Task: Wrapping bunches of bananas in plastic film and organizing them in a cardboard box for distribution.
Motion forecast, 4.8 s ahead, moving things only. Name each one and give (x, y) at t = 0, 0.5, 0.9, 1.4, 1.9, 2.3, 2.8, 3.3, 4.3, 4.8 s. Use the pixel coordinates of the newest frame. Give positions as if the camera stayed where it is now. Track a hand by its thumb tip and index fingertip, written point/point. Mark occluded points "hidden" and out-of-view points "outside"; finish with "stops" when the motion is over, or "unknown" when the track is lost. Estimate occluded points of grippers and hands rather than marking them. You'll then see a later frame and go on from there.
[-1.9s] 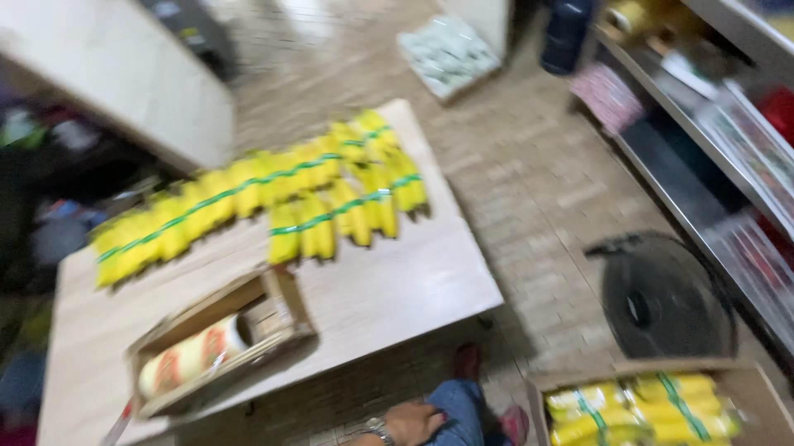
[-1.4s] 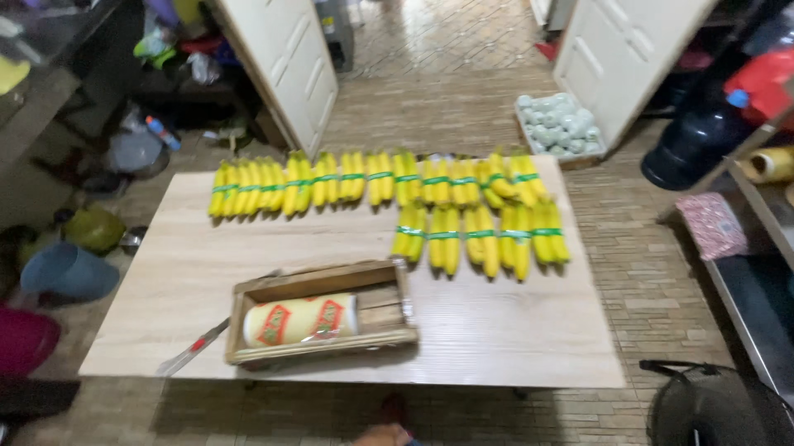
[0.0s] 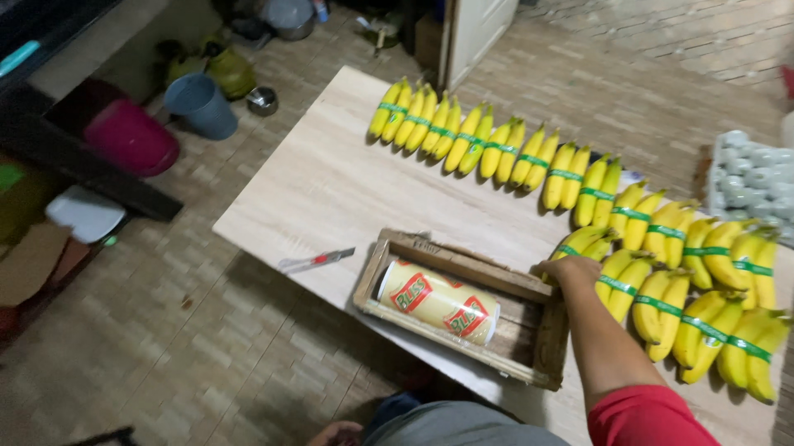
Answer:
banana bunch with green band: (576, 250) (618, 253) (621, 319) (590, 390) stops
left hand: outside/(366, 433) outside/(390, 445) outside (415, 416)/(421, 397) (363, 383)/(376, 368) (396, 349)/(402, 333) (425, 333)/(426, 305) (424, 340)/(423, 305) (448, 262)/(447, 261) outside
right hand: (531, 262)/(596, 264) (594, 271)/(606, 257) (610, 370)/(646, 308) (571, 426)/(616, 386) (515, 366)/(522, 340) (458, 345)/(454, 335) (471, 322)/(467, 317) (465, 333)/(454, 322) (517, 263)/(509, 261) outside

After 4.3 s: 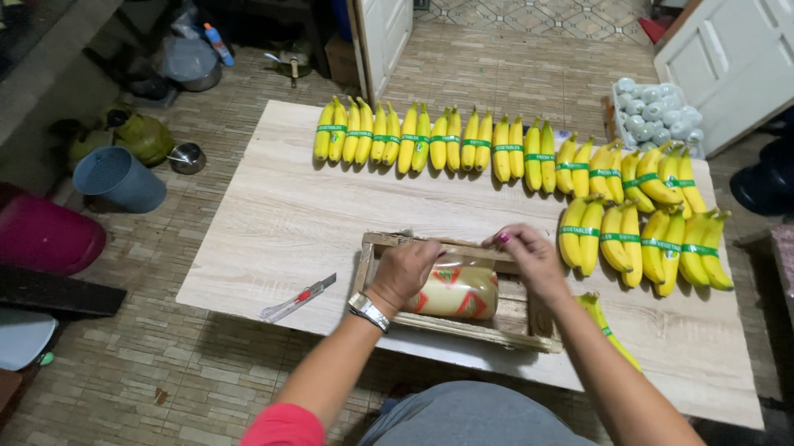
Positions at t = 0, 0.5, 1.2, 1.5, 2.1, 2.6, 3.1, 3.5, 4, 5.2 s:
banana bunch with green band: (604, 331) (604, 331) (598, 334) (566, 331) (477, 374) (470, 377) (472, 367) (471, 372) (477, 371) (476, 369)
left hand: (437, 257)/(435, 257) outside/(488, 443) outside outside outside (458, 344)/(478, 339) (455, 337)/(429, 350) (455, 344)/(448, 355) (466, 382)/(461, 337) (453, 378)/(465, 342)
right hand: (502, 236)/(495, 237) outside (586, 362)/(613, 352) (584, 383)/(593, 314) (510, 370)/(488, 337) (508, 386)/(469, 336) (504, 396)/(477, 333) (503, 404)/(466, 336) (507, 398)/(469, 338) (498, 393)/(468, 347)

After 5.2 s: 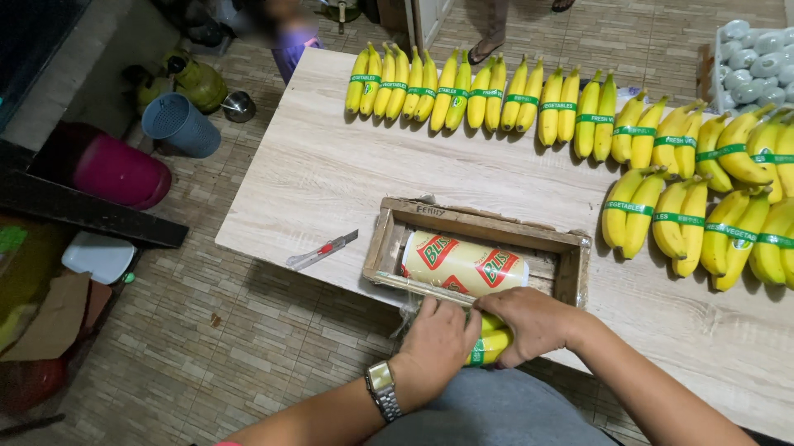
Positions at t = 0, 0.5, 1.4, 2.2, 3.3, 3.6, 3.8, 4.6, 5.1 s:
banana bunch with green band: (481, 339) (470, 299) (455, 287) (453, 270) (420, 347) (412, 340) (400, 335) (400, 329) (411, 309)
left hand: (457, 345)/(475, 311) (443, 333)/(450, 312) (437, 296)/(463, 257) (439, 287)/(450, 241) (415, 370)/(417, 332) (408, 364)/(421, 322) (405, 353)/(409, 323) (404, 322)/(396, 275) (426, 304)/(433, 284)
right hand: (501, 366)/(478, 317) (485, 346)/(517, 287) (480, 242)/(477, 270) (496, 294)/(497, 287) (487, 321)/(522, 290) (442, 371)/(456, 316) (420, 352)/(430, 317) (418, 337)/(427, 311) (437, 304)/(446, 309)

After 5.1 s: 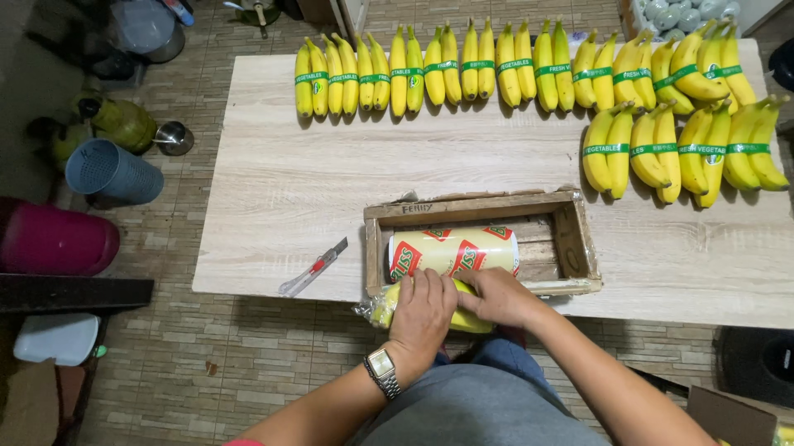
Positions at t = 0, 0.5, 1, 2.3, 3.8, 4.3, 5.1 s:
banana bunch with green band: (428, 307) (441, 300) (431, 344) (423, 328) (424, 336) (420, 340) (420, 352)
red and clear utility knife: (314, 268) (314, 268) (314, 268) (293, 289) hidden (457, 295) hidden
left hand: (442, 297)/(444, 275) (444, 283)/(441, 287) (437, 381)/(430, 328) (350, 266)/(355, 249) (439, 300)/(482, 293) (402, 292)/(445, 292) (362, 312)/(392, 300)
right hand: (454, 295)/(462, 296) (509, 299)/(532, 253) (516, 300)/(539, 263) (453, 339)/(446, 320) (446, 345)/(452, 321) (449, 356)/(452, 325) (451, 366)/(451, 332)

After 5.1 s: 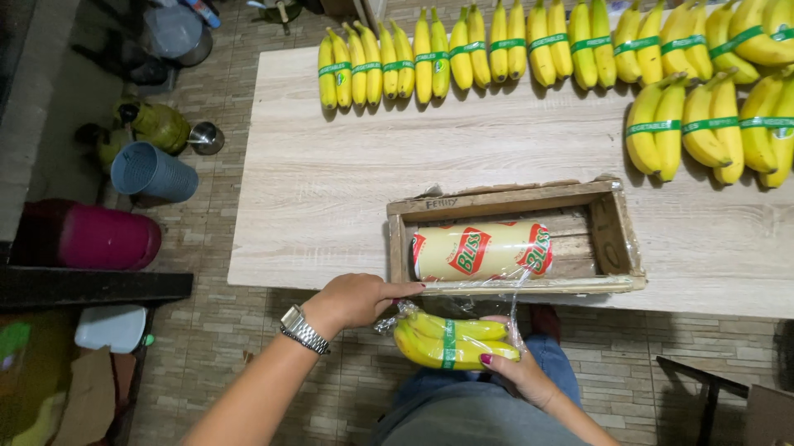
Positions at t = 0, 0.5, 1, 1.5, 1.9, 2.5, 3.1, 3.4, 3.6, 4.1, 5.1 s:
banana bunch with green band: (452, 343) (453, 358) (452, 359) (461, 362) (471, 363) (466, 372) (412, 292) (452, 279) (461, 274) (475, 269) (414, 282)
red and clear utility knife: hidden hidden (505, 291) (330, 268) (361, 281) stops
left hand: (392, 302)/(422, 290) (350, 310)/(384, 288) (448, 297)/(496, 290) (341, 285)/(334, 260) (434, 387)/(445, 373) (445, 427)/(468, 345) (362, 308)/(405, 248) (389, 286)/(433, 238) (396, 279)/(442, 239) (420, 273)/(476, 240) (378, 289)/(438, 265)
right hand: (485, 358)/(483, 323) (484, 368)/(482, 333) (481, 370)/(482, 336) (498, 373)/(492, 334) (512, 368)/(497, 338) (516, 370)/(488, 346) (536, 339)/(527, 307) (554, 299)/(547, 291) (588, 267)/(574, 272) (531, 272)/(526, 273) (539, 335)/(528, 312)

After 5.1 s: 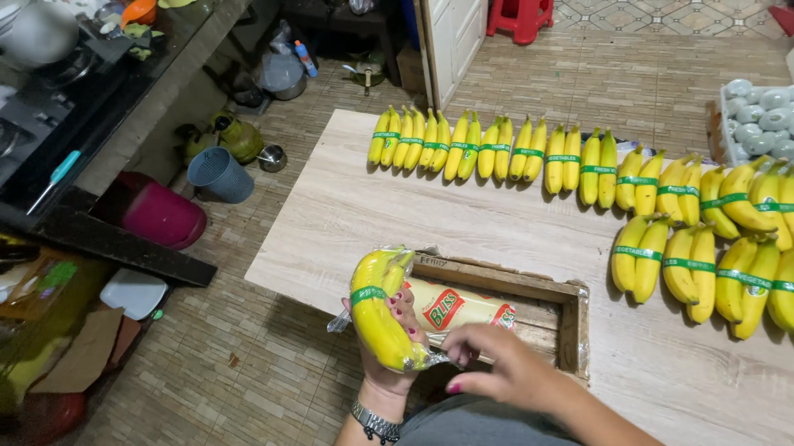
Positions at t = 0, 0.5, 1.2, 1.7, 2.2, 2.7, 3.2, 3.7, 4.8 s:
banana bunch with green band: (378, 310) (401, 328) (433, 340) (475, 363) (497, 386) (506, 401) (507, 407) (503, 408) (510, 413)
left hand: (350, 307)/(400, 302) (360, 306)/(412, 308) (427, 370)/(439, 323) (497, 407)/(464, 358) (501, 431)/(475, 379) (503, 445)/(486, 369) outside/(497, 384) outside/(488, 399) outside/(517, 374)
right hand: (452, 375)/(451, 356) (445, 352)/(443, 357) (504, 303)/(488, 300) (498, 357)/(488, 340) (516, 305)/(514, 312) (493, 361)/(493, 362) (520, 367)/(509, 377) (533, 354)/(519, 351) (506, 395)/(510, 391)

